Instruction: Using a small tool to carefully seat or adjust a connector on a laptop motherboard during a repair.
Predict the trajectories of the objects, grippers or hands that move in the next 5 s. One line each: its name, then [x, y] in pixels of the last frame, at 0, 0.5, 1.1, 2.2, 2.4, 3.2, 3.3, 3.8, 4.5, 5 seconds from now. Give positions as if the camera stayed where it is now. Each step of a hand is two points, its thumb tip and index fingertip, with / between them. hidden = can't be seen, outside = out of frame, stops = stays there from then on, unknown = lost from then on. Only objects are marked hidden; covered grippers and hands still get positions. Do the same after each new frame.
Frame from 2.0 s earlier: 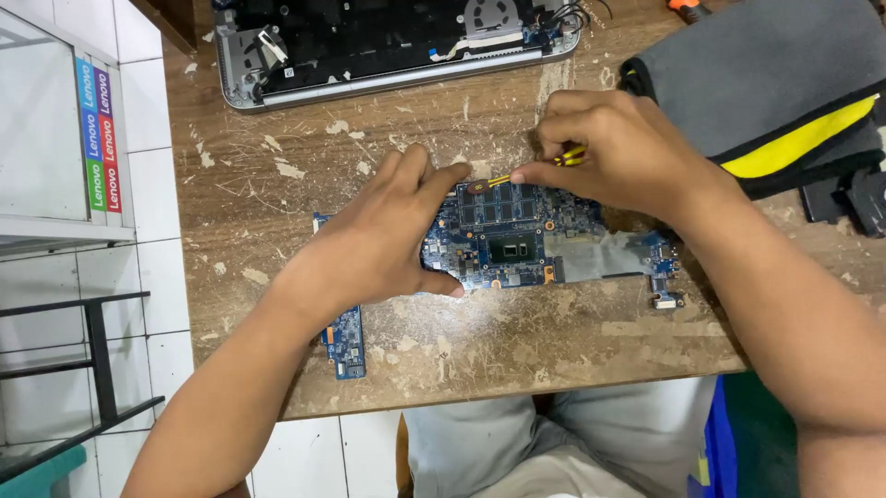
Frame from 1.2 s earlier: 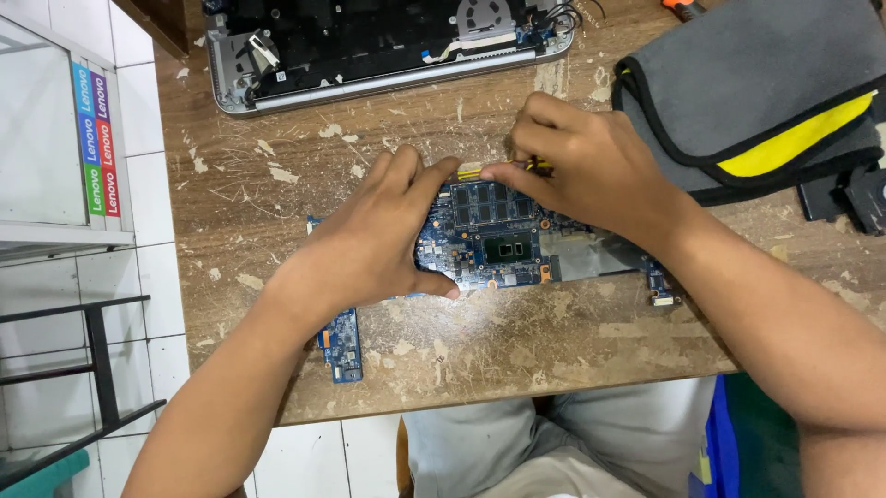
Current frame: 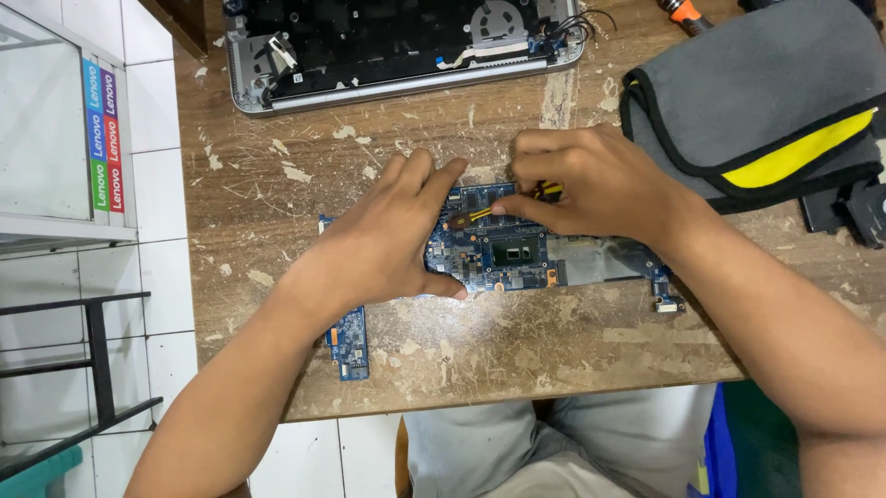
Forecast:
yellow and black toothbrush: [544, 192] [553, 189] [550, 193] [537, 252] [538, 259] [533, 276] [529, 274] [526, 259] [529, 152] [526, 145]
right hand: [496, 208]/[540, 197] [507, 212]/[552, 197] [502, 212]/[551, 196] [496, 240]/[539, 248] [494, 248]/[545, 258] [493, 253]/[539, 268] [491, 248]/[534, 263] [491, 235]/[538, 246] [493, 188]/[514, 170] [501, 184]/[505, 164]

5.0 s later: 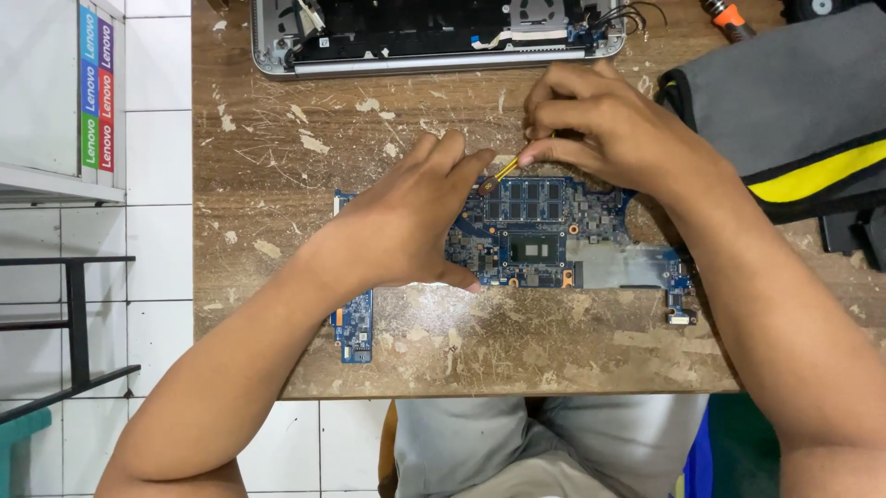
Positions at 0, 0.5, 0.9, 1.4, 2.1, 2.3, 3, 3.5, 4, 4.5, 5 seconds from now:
yellow and black toothbrush: [556, 136] [559, 131] [569, 130] [599, 136] [604, 145] [592, 147] [592, 145] [592, 144] [590, 153] [586, 180] [600, 151]
left hand: [473, 293]/[485, 154] [475, 294]/[489, 152] [475, 292]/[486, 152] [475, 292]/[485, 148] [475, 294]/[487, 148] [472, 292]/[489, 151] [474, 285]/[500, 171] stops
right hand: [526, 173]/[532, 153] [525, 165]/[539, 144] [535, 158]/[550, 144] [558, 167]/[572, 153] [560, 169]/[596, 163] [550, 165]/[577, 154] [548, 155]/[578, 150] [547, 154]/[578, 149] [544, 169]/[584, 163] [537, 204]/[587, 198] [547, 166]/[585, 160]

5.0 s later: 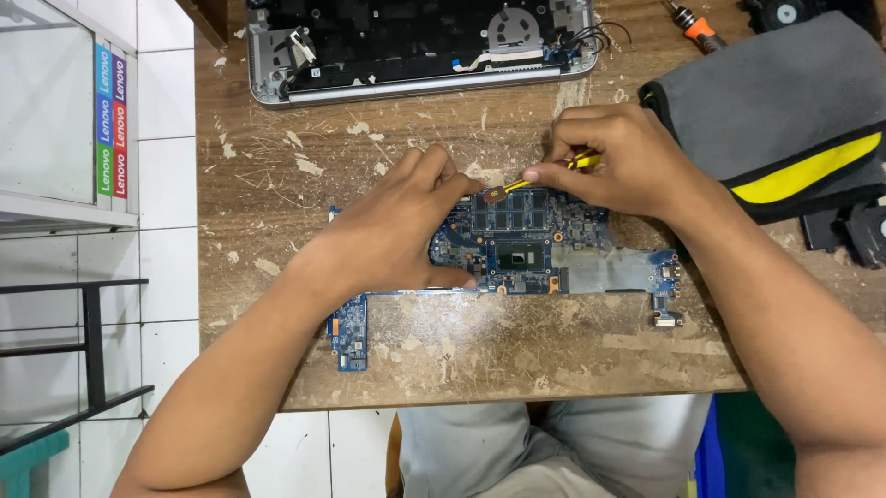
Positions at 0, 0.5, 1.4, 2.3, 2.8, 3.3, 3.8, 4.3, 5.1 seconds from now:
yellow and black toothbrush: [577, 162] [569, 178] [568, 181] [573, 173] [572, 172] [568, 175] [568, 174] [573, 176] [569, 163]
right hand: [529, 178]/[565, 171] [524, 201]/[567, 194] [523, 204]/[563, 192] [527, 188]/[565, 184] [527, 186]/[566, 181] [523, 198]/[559, 181] [526, 195]/[560, 184] [529, 195]/[557, 183] [525, 171]/[555, 167]

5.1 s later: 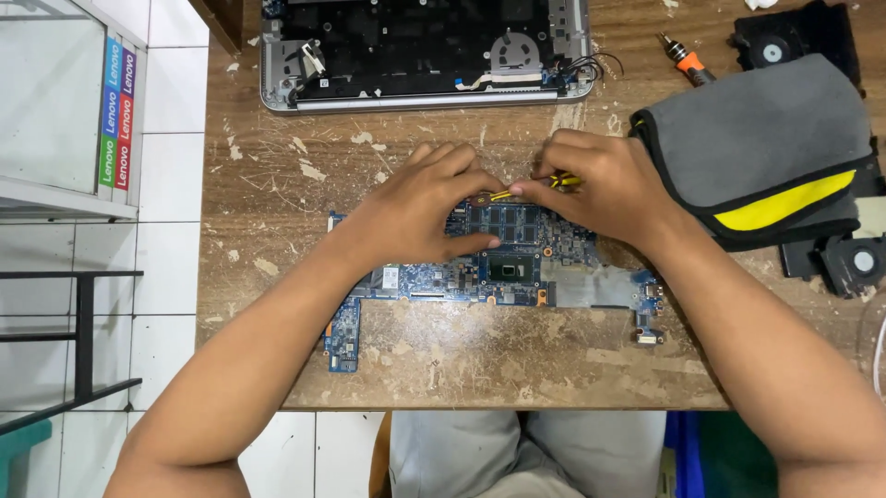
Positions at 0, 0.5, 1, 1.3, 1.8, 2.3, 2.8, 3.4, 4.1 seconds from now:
left hand: [491, 246]/[498, 197] [492, 242]/[495, 196] [493, 241]/[496, 202] [494, 243]/[484, 209] [497, 240]/[490, 205] [494, 241]/[492, 201] [502, 250]/[502, 195] [497, 263]/[506, 192] [494, 268]/[510, 197]

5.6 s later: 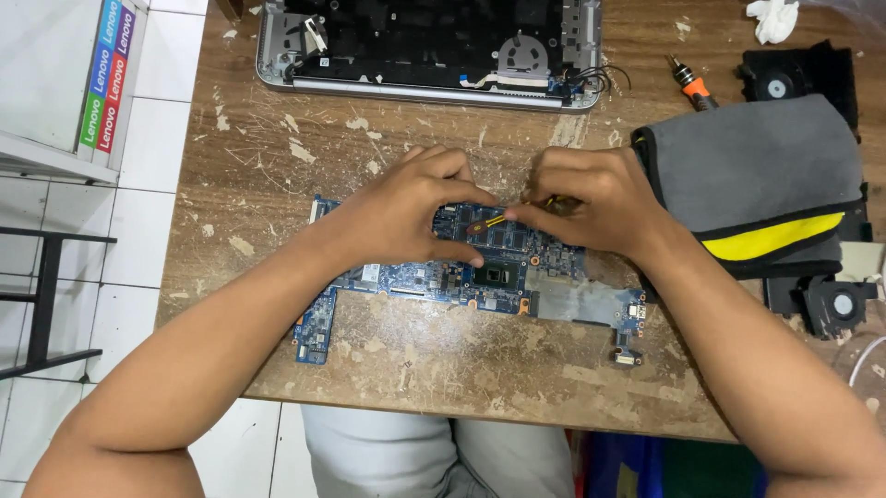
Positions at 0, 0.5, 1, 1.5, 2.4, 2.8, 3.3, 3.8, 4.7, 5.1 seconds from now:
yellow and black toothbrush: [552, 202] [552, 195] [547, 206] [547, 200] [547, 211] [546, 206] [545, 201] [547, 191] [571, 193] [595, 194]
right hand: [507, 208]/[538, 211] [510, 201]/[536, 204] [504, 212]/[532, 215] [507, 203]/[537, 208] [503, 218]/[534, 219] [505, 212]/[533, 212] [503, 208]/[534, 208] [505, 192]/[534, 194] [532, 196]/[567, 200] [555, 203]/[587, 202]

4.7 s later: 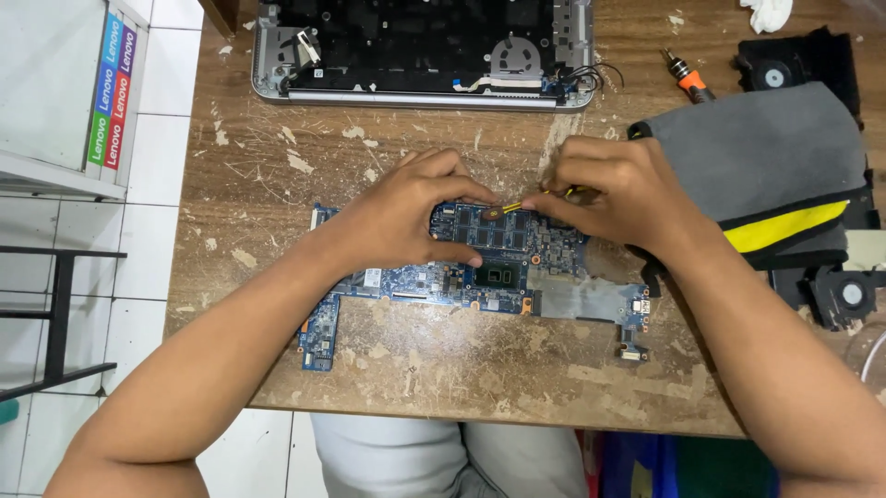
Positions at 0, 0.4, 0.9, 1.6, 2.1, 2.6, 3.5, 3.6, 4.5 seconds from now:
yellow and black toothbrush: [569, 192] [593, 192] [574, 200] [567, 196] [586, 192] [608, 188] [578, 206] [575, 206] [576, 220]
right hand: [531, 196]/[565, 200] [554, 202]/[586, 201] [536, 206]/[565, 206] [527, 201]/[558, 204] [546, 199]/[576, 201] [564, 199]/[604, 199] [537, 218]/[568, 219] [536, 218]/[565, 216] [538, 237]/[569, 232]

